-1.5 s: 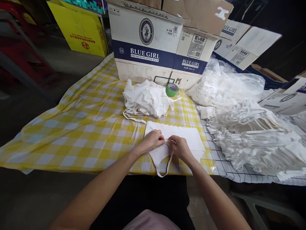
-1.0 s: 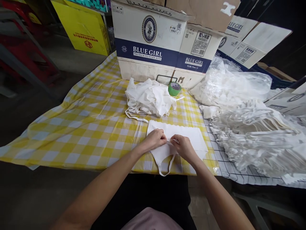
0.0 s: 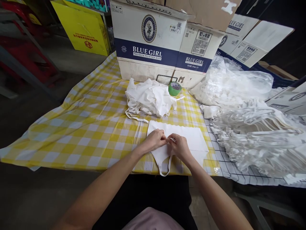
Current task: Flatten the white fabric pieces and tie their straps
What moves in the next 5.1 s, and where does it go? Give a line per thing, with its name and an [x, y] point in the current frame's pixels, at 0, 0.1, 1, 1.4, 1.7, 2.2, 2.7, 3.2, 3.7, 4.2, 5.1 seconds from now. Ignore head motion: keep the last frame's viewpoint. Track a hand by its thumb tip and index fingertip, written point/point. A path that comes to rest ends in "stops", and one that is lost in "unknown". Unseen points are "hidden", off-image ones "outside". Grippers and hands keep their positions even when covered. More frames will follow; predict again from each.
white scalloped camisole with straps: [176, 143] [176, 144] [181, 142] [179, 142] [181, 141] [149, 169] [79, 147] [85, 129] [88, 125] [89, 124] [88, 115]
left hand: [169, 141]/[167, 146] [168, 142]/[167, 145] [153, 127]/[147, 125] [152, 126]/[149, 127] [154, 126]/[154, 119] [70, 151]/[71, 145] [44, 116]/[49, 117] [57, 107]/[60, 101] [59, 107]/[62, 103] [62, 112]/[62, 112] [124, 133]/[126, 120]
right hand: [169, 139]/[168, 141] [170, 140]/[170, 141] [197, 160]/[194, 153] [198, 133]/[200, 134] [198, 131]/[200, 133] [191, 161]/[192, 161] [128, 133]/[129, 136] [130, 119]/[129, 121] [130, 117]/[131, 119] [132, 117]/[132, 115] [153, 108]/[150, 97]

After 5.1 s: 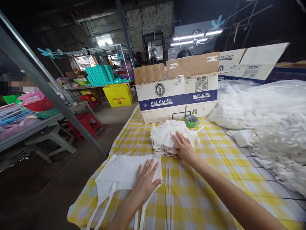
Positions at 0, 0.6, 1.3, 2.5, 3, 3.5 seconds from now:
bundle of white fabric pieces: [171, 136] [173, 135] [176, 140] hidden [170, 144] [200, 130]
left hand: [158, 178]/[157, 163] [162, 145]/[154, 133] unknown
right hand: [178, 146]/[174, 136] [199, 143]/[197, 143] [180, 144]/[180, 125] [212, 142]/[212, 133] [176, 129]/[172, 131] unknown

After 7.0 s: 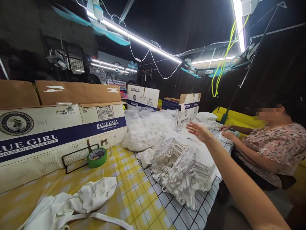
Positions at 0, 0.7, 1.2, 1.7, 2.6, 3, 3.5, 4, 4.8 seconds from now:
white scalloped camisole with loose straps: [96, 194] [96, 194] [96, 194] [96, 204] [121, 226] outside outside outside outside
small crumpled white fabric piece: [48, 214] [48, 214] [48, 214] outside outside stops
right hand: [195, 120]/[192, 120] outside outside [97, 222]/[94, 217] [127, 181]/[131, 184] outside outside/[127, 223] outside outside

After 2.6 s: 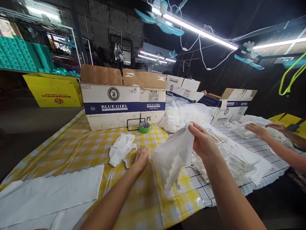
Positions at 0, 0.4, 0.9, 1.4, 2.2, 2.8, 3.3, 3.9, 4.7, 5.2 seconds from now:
white scalloped camisole with loose straps: [172, 155] [167, 178] [172, 175] [158, 185] [163, 186] [163, 201] [163, 191] [155, 183] [154, 195] [153, 187]
right hand: [188, 127]/[188, 131] [176, 144]/[176, 145] [195, 143]/[193, 141] [178, 164]/[168, 176] [165, 160]/[163, 153] [167, 167]/[157, 166] [176, 154]/[176, 155] [176, 151]/[175, 150] [177, 181]/[174, 183] [184, 176]/[183, 174]

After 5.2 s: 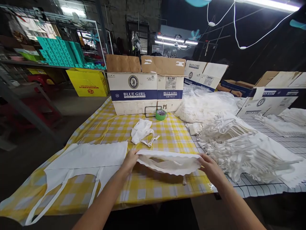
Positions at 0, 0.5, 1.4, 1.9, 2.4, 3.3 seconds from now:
white scalloped camisole with loose straps: [167, 164] [174, 169] [180, 176] [160, 174] [192, 172] [187, 177]
right hand: [197, 158]/[197, 157] [189, 173]/[189, 165] [193, 169]/[195, 173] [182, 175]/[183, 180] [217, 165]/[217, 167] [199, 165]/[199, 171]

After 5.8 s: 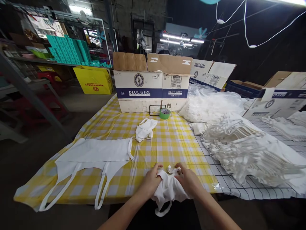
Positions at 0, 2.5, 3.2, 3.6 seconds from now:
white scalloped camisole with loose straps: [169, 188] [181, 172] [167, 160] [168, 159]
left hand: [162, 175]/[164, 167] [149, 147]/[144, 150] [146, 147]/[151, 139] [149, 173]/[155, 161]
right hand: [176, 175]/[176, 168] [212, 151]/[216, 156] [189, 144]/[186, 140] [194, 167]/[190, 157]

